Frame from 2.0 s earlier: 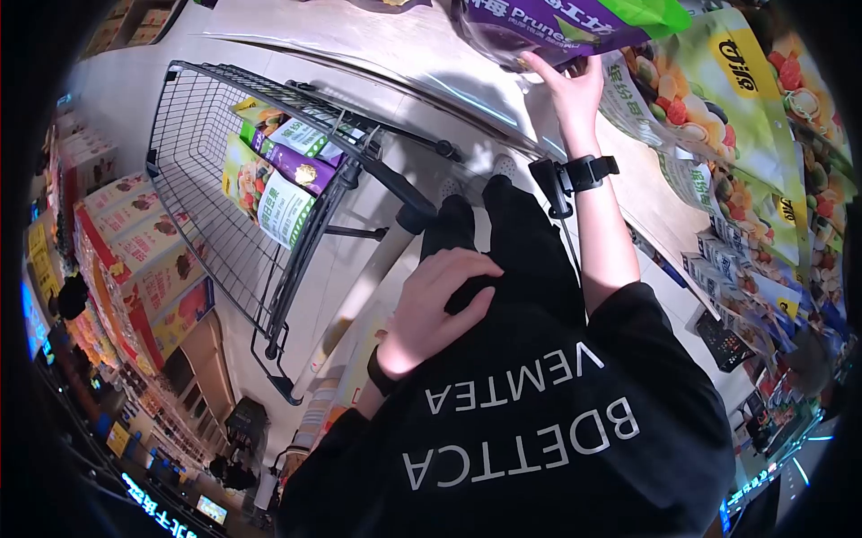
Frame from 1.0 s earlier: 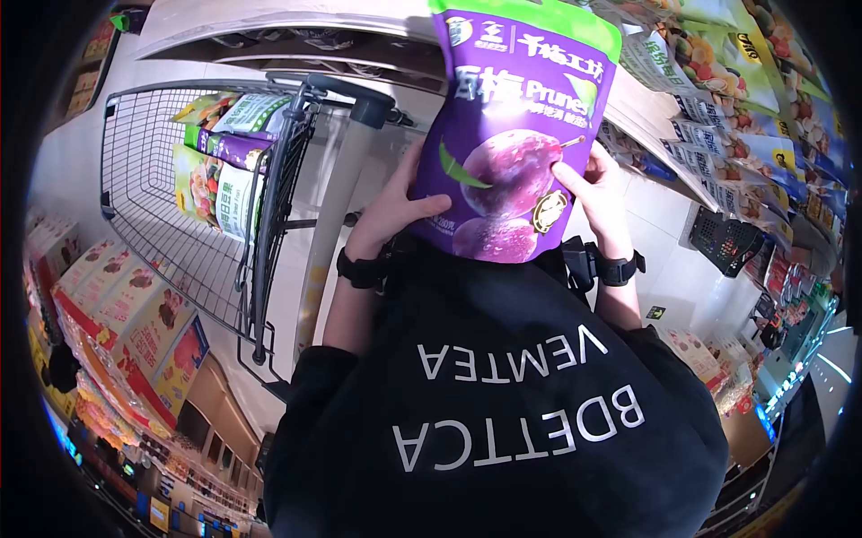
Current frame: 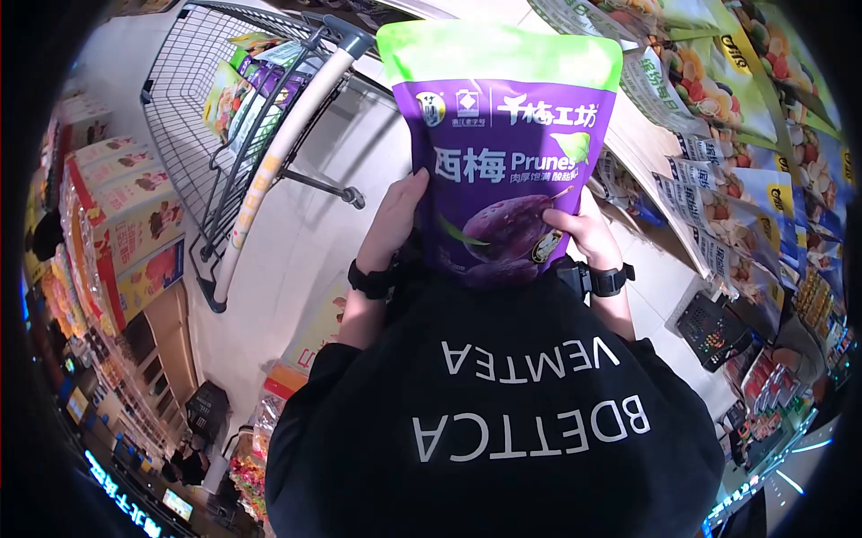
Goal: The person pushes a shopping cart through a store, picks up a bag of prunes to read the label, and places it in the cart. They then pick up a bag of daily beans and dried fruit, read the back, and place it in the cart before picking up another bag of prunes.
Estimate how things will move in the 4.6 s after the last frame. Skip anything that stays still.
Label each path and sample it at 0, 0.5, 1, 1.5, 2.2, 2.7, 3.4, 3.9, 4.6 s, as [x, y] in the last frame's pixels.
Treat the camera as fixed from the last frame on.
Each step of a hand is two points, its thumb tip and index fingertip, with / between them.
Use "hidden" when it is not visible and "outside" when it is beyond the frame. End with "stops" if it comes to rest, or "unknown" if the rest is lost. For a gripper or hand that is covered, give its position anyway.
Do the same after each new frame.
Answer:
purple and green bag of prunes: [501, 151] [562, 121] [386, 103] [349, 59] [352, 45] [357, 38] [343, 58] [334, 69] [358, 71]
left hand: [427, 173]/[450, 172] [525, 241]/[479, 160] [325, 177]/[369, 130] [325, 166]/[309, 98] [322, 132]/[293, 93] [287, 111]/[285, 91] [274, 123]/[278, 127] [263, 134]/[277, 134] [280, 131]/[288, 131]
right hand: [545, 218]/[543, 173] [555, 211]/[580, 159] [526, 183]/[549, 81] [434, 141]/[461, 60] [471, 48]/[461, 39] [481, 40]/[466, 31] [473, 43]/[460, 50] [468, 42]/[466, 40] [481, 40]/[481, 32]

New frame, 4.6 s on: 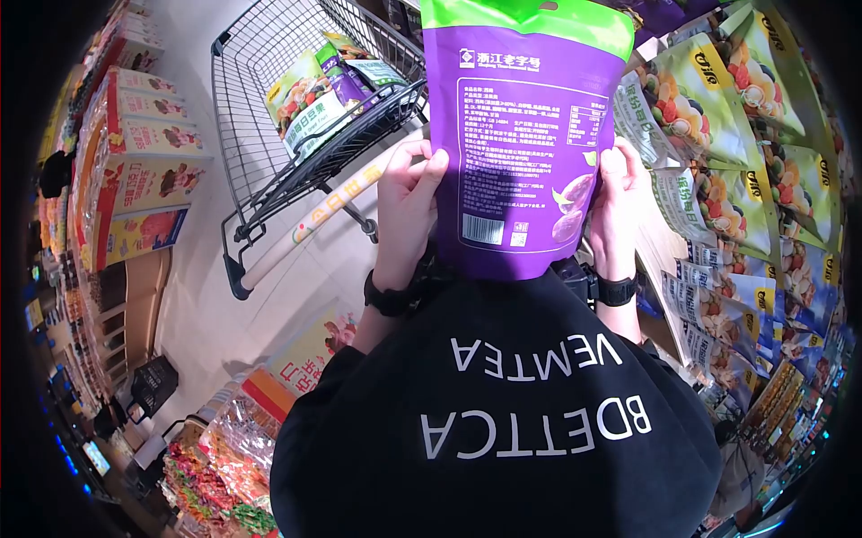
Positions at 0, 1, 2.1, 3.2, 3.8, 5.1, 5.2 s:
purple and green bag of prunes: [521, 137] [528, 137] [516, 132] [519, 125] [513, 136] [577, 191] [596, 192]
left hand: [441, 154]/[440, 157] [469, 168]/[455, 149] [478, 181]/[437, 134] [486, 205]/[434, 140] [486, 209]/[434, 156] [574, 258]/[523, 216] [591, 259]/[543, 217]
right hand: [610, 153]/[606, 143] [611, 155]/[611, 141] [605, 158]/[595, 136] [584, 176]/[610, 139] [576, 179]/[601, 145] [628, 210]/[638, 174] [640, 215]/[649, 180]

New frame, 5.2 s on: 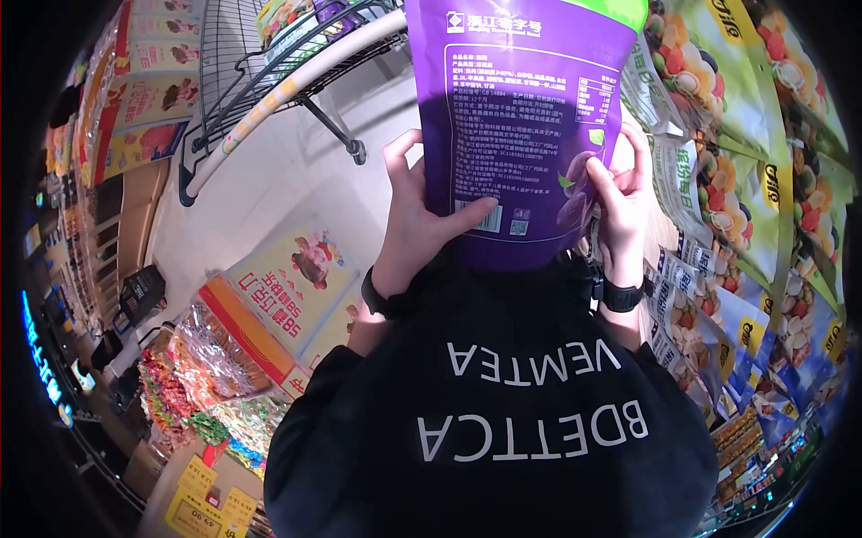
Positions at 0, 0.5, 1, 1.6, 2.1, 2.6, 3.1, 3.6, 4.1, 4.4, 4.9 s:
purple and green bag of prunes: [519, 114] [548, 121] [428, 107] [181, 165] [160, 132] [150, 60] [175, 33] [211, 9] outside outside [141, 16]
left hand: [490, 199]/[429, 134] [503, 197]/[468, 126] [402, 197]/[347, 132] [181, 224]/[177, 189] [167, 182]/[159, 165] [141, 99]/[154, 85] [158, 73]/[173, 62] [206, 77]/[235, 48] [175, 48]/[209, 28] [159, 68]/[175, 41] [149, 53]/[157, 44]
right hand: [590, 162]/[615, 122] [606, 162]/[622, 130] [528, 144]/[557, 104] [226, 151]/[241, 100] [186, 109]/[199, 68] [165, 29]/[179, 1] outside outside outside outside [139, 11]/outside

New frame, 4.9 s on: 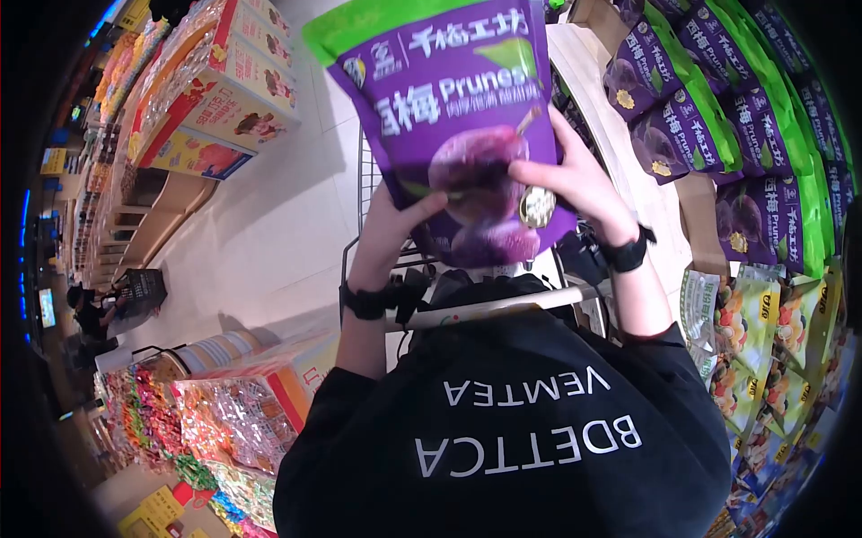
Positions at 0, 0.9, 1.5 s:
purple and green bag of prunes: [451, 124] [487, 136] [482, 137]
wire shopping cart: [458, 188] [447, 164] [461, 169]
left hand: [444, 198]/[434, 175] [420, 306]/[416, 297] [438, 328]/[412, 320]
right hand: [513, 164]/[529, 103] [499, 135]/[512, 119] [510, 294]/[527, 305]

